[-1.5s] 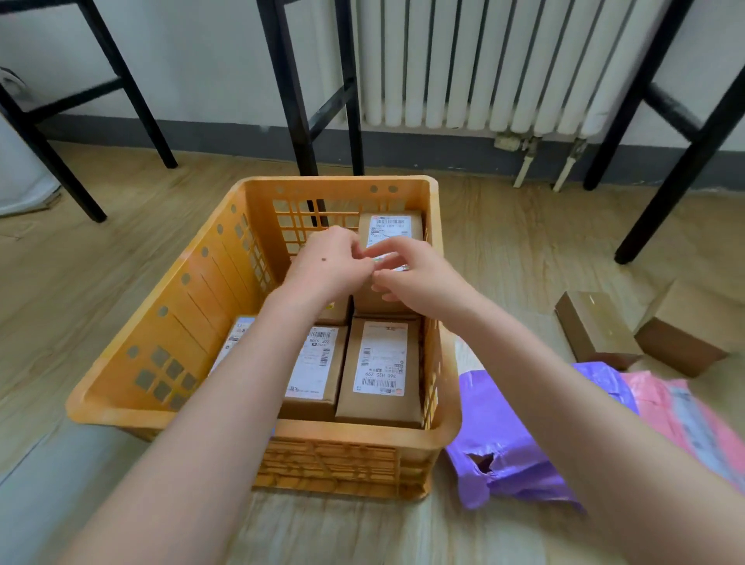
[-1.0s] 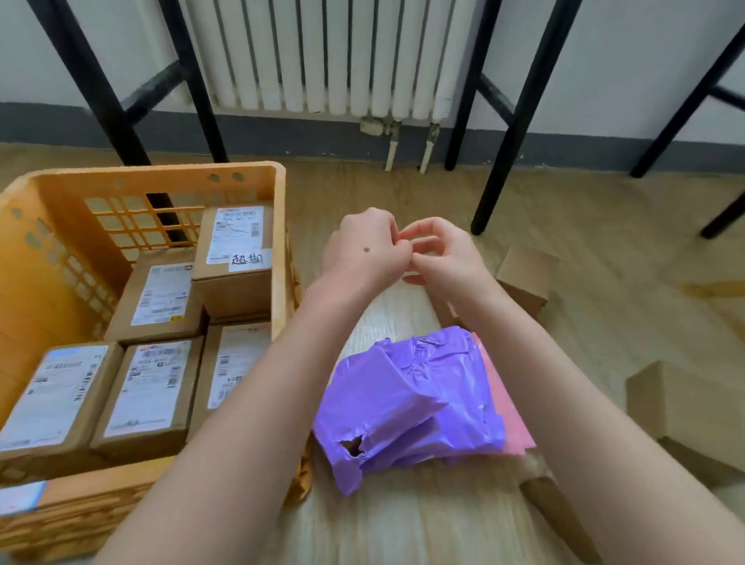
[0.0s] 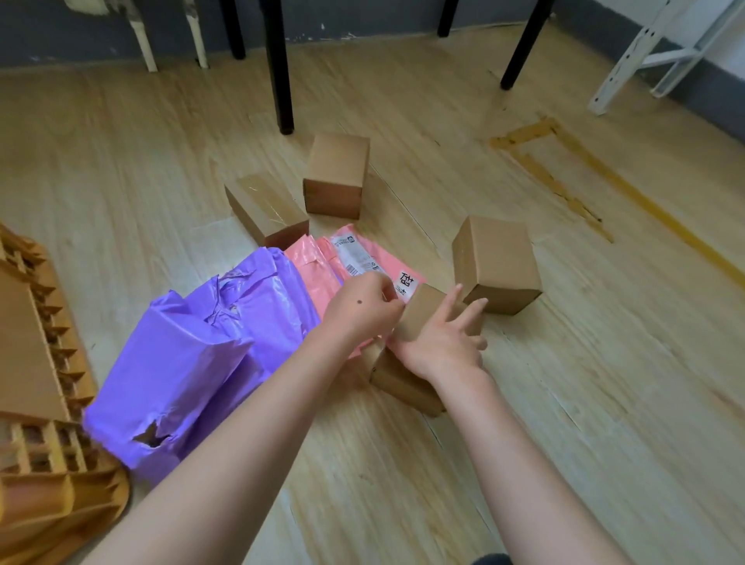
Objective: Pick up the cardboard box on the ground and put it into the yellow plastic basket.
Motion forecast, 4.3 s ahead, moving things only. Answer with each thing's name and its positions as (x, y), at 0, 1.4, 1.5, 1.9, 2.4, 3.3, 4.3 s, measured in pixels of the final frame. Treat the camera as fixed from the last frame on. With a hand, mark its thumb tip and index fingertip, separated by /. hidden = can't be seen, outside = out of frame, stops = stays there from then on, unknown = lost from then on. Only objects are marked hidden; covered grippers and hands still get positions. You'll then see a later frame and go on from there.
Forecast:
cardboard box with shipping label: (417, 347) (188, 155) (134, 125) outside outside outside outside
left hand: (391, 305)/(393, 311) (117, 128)/(136, 170) (85, 121)/(18, 127) outside outside outside outside
right hand: (386, 322)/(464, 283) (185, 130)/(243, 110) (143, 103)/(215, 97) outside/(93, 51) outside outside outside

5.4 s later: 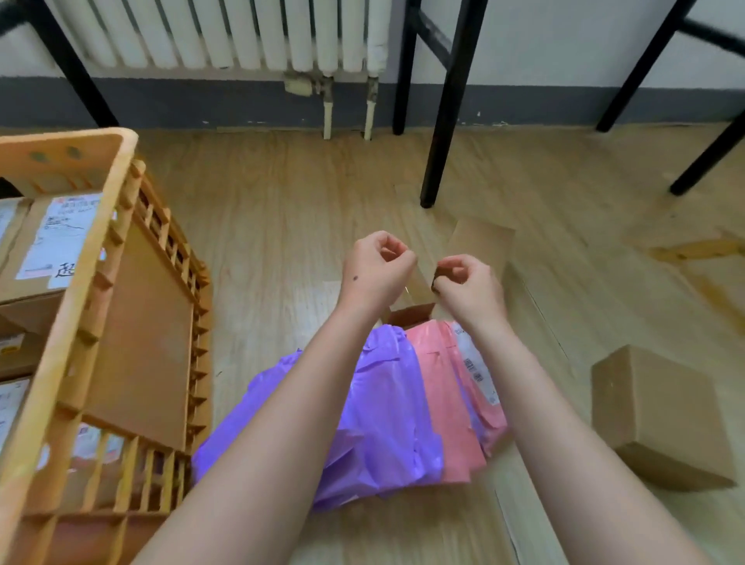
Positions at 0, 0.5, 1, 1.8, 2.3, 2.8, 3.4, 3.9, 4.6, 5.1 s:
cardboard box with shipping label: (480, 250) (480, 250) (483, 256) (363, 169) (162, 69) outside outside outside outside outside
left hand: (412, 257)/(412, 260) (399, 271)/(399, 274) (371, 271)/(373, 274) (341, 202)/(319, 213) outside outside outside outside outside outside
right hand: (438, 281)/(433, 264) (422, 286)/(437, 253) (433, 277)/(449, 262) (373, 179)/(422, 169) (89, 90)/(183, 123) outside outside outside outside outside

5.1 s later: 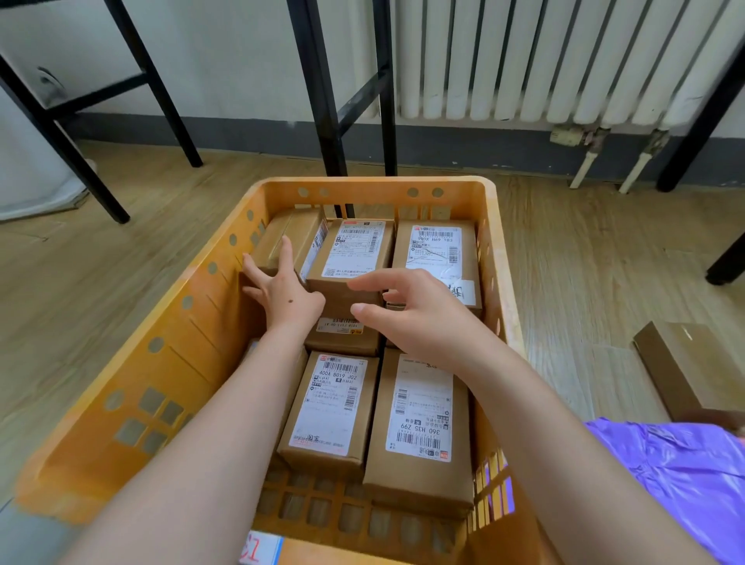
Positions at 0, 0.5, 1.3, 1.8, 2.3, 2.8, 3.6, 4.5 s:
narrow taped cardboard box: (691, 373) (691, 373) (691, 373) (691, 373) (702, 370) (664, 319) (603, 200) (324, 384)
left hand: (313, 299)/(284, 238) (419, 229)/(415, 229) outside (692, 341)/(701, 343) (629, 339)/(637, 340) (650, 315)/(661, 313) (496, 117)/(476, 97) (284, 355)/(309, 338)
right hand: (354, 301)/(343, 276) (459, 250)/(440, 232) outside (707, 393)/(709, 373) (688, 401)/(731, 392) (650, 348)/(691, 350) (605, 259)/(674, 235) (401, 322)/(388, 341)

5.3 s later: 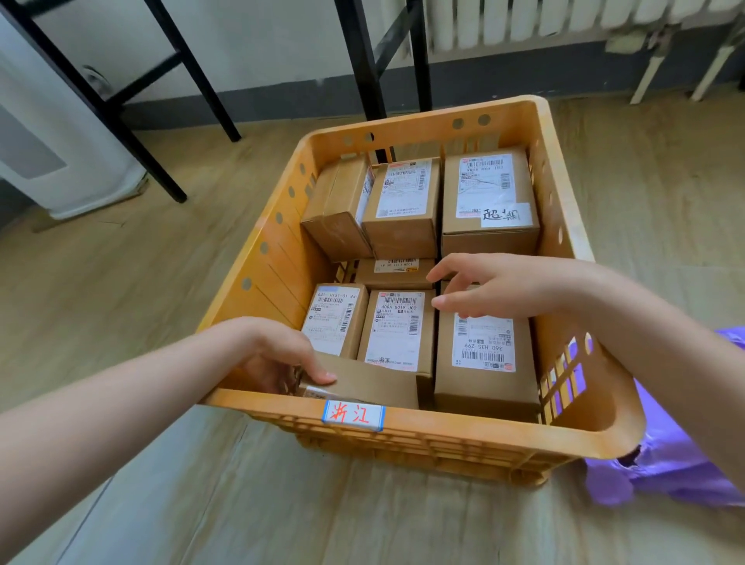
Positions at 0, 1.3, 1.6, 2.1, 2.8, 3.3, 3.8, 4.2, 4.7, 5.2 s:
larger cardboard box: outside outside outside outside outside outside outside outside (512, 121) (327, 246)
left hand: (327, 391)/(324, 383) (525, 180)/(530, 185) (722, 139)/(723, 155) outside outside outside outside/(735, 130) outside/(632, 38) (477, 124)/(469, 123) (354, 254)/(301, 200)
right hand: (427, 300)/(423, 278) (521, 156)/(498, 127) (732, 122)/(699, 110) outside outside outside outside outside/(730, 83) (597, 143)/(584, 124) (451, 180)/(442, 142)

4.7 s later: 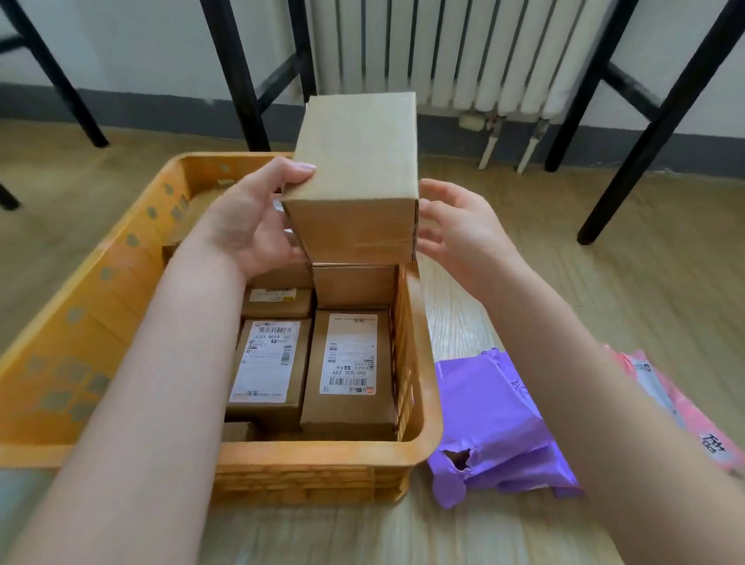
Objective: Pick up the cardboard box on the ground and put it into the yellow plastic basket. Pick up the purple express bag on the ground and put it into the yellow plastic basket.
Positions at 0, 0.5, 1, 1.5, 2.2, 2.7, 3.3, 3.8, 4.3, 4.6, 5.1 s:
larger cardboard box: (355, 175) (164, 277) (199, 279) (268, 304) (301, 376) (322, 328) (349, 327) (366, 323) stops
left hand: (318, 174)/(322, 171) (207, 284)/(151, 225) (231, 323)/(190, 252) (299, 311)/(245, 260) (262, 393)/(327, 318) (302, 342)/(298, 279) (376, 345)/(307, 293) (353, 314)/(335, 315) (368, 262)/(343, 259) (515, 255)/(502, 253) (567, 291)/(560, 293)
right hand: (419, 200)/(414, 185) (300, 220)/(296, 185) (324, 233)/(315, 202) (330, 237)/(321, 211) (336, 232)/(326, 206) (358, 221)/(350, 193) (367, 227)/(357, 197) (357, 228)/(348, 199) (419, 226)/(401, 212) (475, 292)/(474, 297) (465, 379)/(493, 360)

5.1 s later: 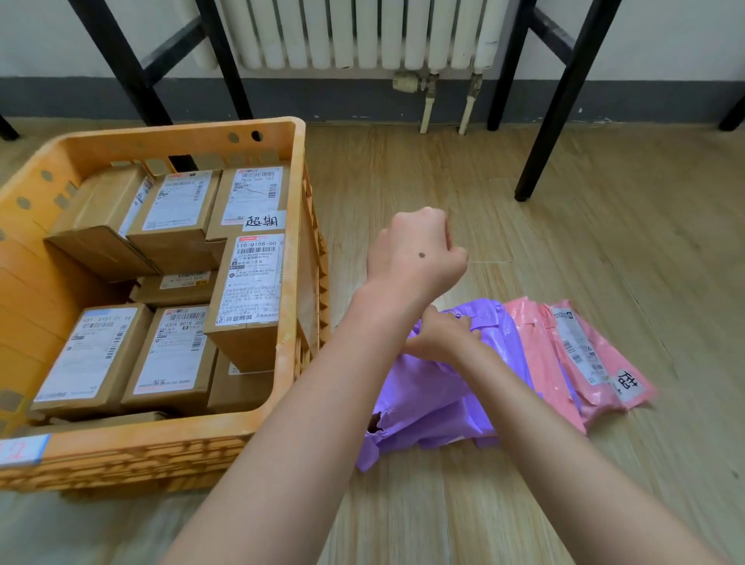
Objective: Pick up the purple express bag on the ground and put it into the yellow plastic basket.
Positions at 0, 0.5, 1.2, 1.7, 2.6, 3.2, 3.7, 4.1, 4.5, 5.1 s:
torn purple express bag: (413, 390) (402, 386) (412, 310) (361, 87) (222, 100) (129, 202) (143, 315) (181, 329) (177, 330) (147, 329)
left hand: (450, 243)/(446, 247) (428, 232)/(427, 236) (395, 204)/(395, 210) (326, 101)/(347, 119) (195, 110)/(199, 113) (97, 187)/(128, 197) (108, 300)/(117, 309) (151, 318)/(165, 315) (153, 296)/(147, 283) (309, 172)/(311, 168)
right hand: (380, 345)/(417, 323) (376, 356)/(416, 342) (383, 262)/(426, 265) (373, 119)/(432, 58) (313, 94)/(337, 60) (167, 185)/(194, 159) (177, 183)/(194, 146) (194, 193)/(201, 155) (193, 195)/(186, 163) (319, 180)/(302, 172)

